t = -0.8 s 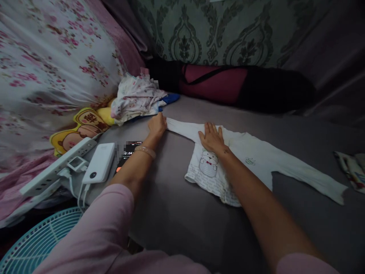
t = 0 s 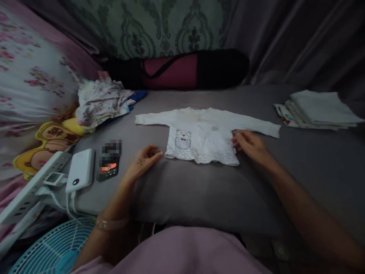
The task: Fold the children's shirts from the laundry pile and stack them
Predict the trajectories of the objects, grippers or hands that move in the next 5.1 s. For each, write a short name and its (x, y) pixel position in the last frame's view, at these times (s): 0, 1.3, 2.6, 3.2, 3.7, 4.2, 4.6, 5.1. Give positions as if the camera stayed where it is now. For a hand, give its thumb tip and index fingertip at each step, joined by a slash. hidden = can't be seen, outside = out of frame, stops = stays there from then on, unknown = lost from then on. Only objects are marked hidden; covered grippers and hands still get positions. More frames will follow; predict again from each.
left hand: (163, 151)/(160, 149) (177, 156)/(179, 149) (187, 114)/(189, 117) (189, 107)/(189, 108) (188, 108)/(188, 107) (173, 121)/(170, 115) (142, 115)/(135, 121) (134, 113)/(134, 115)
right hand: (233, 135)/(230, 134) (228, 164)/(225, 156) (214, 115)/(212, 120) (214, 107)/(212, 109) (215, 107)/(213, 108) (217, 141)/(215, 130) (190, 113)/(188, 117) (166, 116)/(171, 110)

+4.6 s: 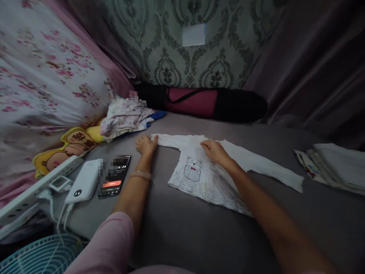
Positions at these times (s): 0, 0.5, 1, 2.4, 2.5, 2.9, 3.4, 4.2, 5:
left hand: (156, 136)/(149, 140) (150, 133)/(150, 134) (155, 135)/(154, 133) (204, 137)/(204, 133) (223, 144)/(224, 138) (246, 161)/(243, 153) (253, 170)/(244, 152) (249, 167)/(243, 152) (202, 193)/(200, 173)
right hand: (204, 145)/(200, 148) (179, 141)/(185, 135) (176, 143)/(181, 136) (249, 144)/(244, 142) (273, 155)/(268, 153) unknown

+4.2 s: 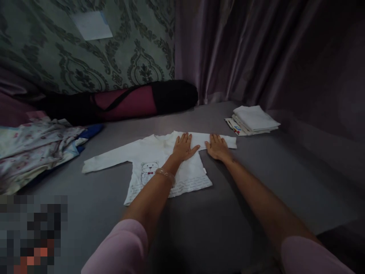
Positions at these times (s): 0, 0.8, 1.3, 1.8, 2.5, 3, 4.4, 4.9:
left hand: (199, 146)/(192, 135) (163, 191)/(158, 173) (126, 192)/(135, 185) (141, 149)/(149, 143) (140, 147)/(149, 145) (144, 150)/(148, 145) (148, 147)/(150, 144) (185, 143)/(186, 138)
right hand: (207, 142)/(211, 135) (179, 184)/(175, 170) (184, 209)/(175, 202) (142, 166)/(139, 154) (130, 194)/(130, 175) (128, 199)/(128, 201) (150, 229)/(140, 227) (183, 159)/(180, 153)

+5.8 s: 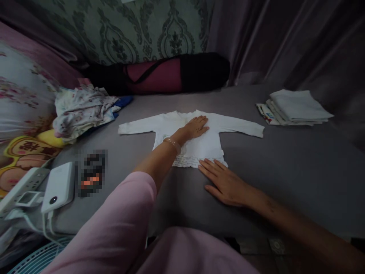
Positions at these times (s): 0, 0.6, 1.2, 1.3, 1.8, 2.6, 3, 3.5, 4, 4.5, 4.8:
left hand: (208, 128)/(208, 120) (200, 126)/(207, 121) (201, 126)/(207, 120) (202, 126)/(207, 120) (203, 127)/(206, 120) (213, 126)/(215, 120) (219, 128)/(215, 119) (216, 119)/(213, 115) (174, 107)/(182, 116) (182, 116)/(179, 118) (179, 119)/(173, 111)
right hand: (206, 186)/(198, 168) (185, 141)/(184, 131) (180, 166)/(181, 148) (180, 172)/(181, 153) (215, 159)/(205, 165) (258, 128)/(260, 126) (265, 118)/(268, 117) (238, 96)/(238, 93) (198, 103)/(196, 101) (220, 109)/(217, 106) (212, 118)/(209, 110)

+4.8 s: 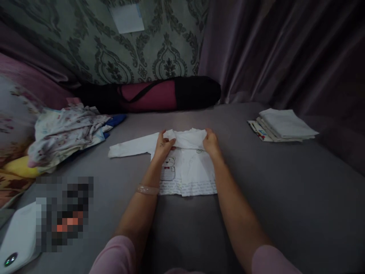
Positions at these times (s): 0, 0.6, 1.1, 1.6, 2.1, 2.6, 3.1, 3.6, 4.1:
left hand: (175, 138)/(168, 130) (168, 141)/(172, 136) (169, 142)/(169, 138) (169, 142)/(170, 139) (205, 138)/(201, 134) (190, 142)/(186, 135) (183, 145)/(173, 135) (178, 144)/(174, 136) (179, 144)/(172, 136)
right hand: (208, 137)/(204, 128) (198, 139)/(202, 133) (197, 140)/(202, 133) (197, 140)/(202, 133) (199, 142)/(201, 133) (197, 140)/(202, 133) (197, 140)/(203, 133) (179, 143)/(182, 136) (198, 141)/(205, 133)

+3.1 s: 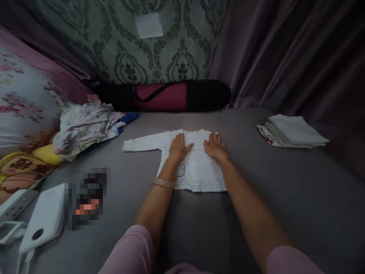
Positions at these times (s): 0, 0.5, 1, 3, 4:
left hand: (192, 144)/(183, 135) (187, 143)/(184, 136) (188, 143)/(182, 135) (130, 133)/(127, 136) (187, 122)/(186, 125)
right hand: (206, 141)/(212, 135) (189, 142)/(191, 136) (207, 142)/(214, 135) (167, 141)/(171, 133) (202, 128)/(190, 134)

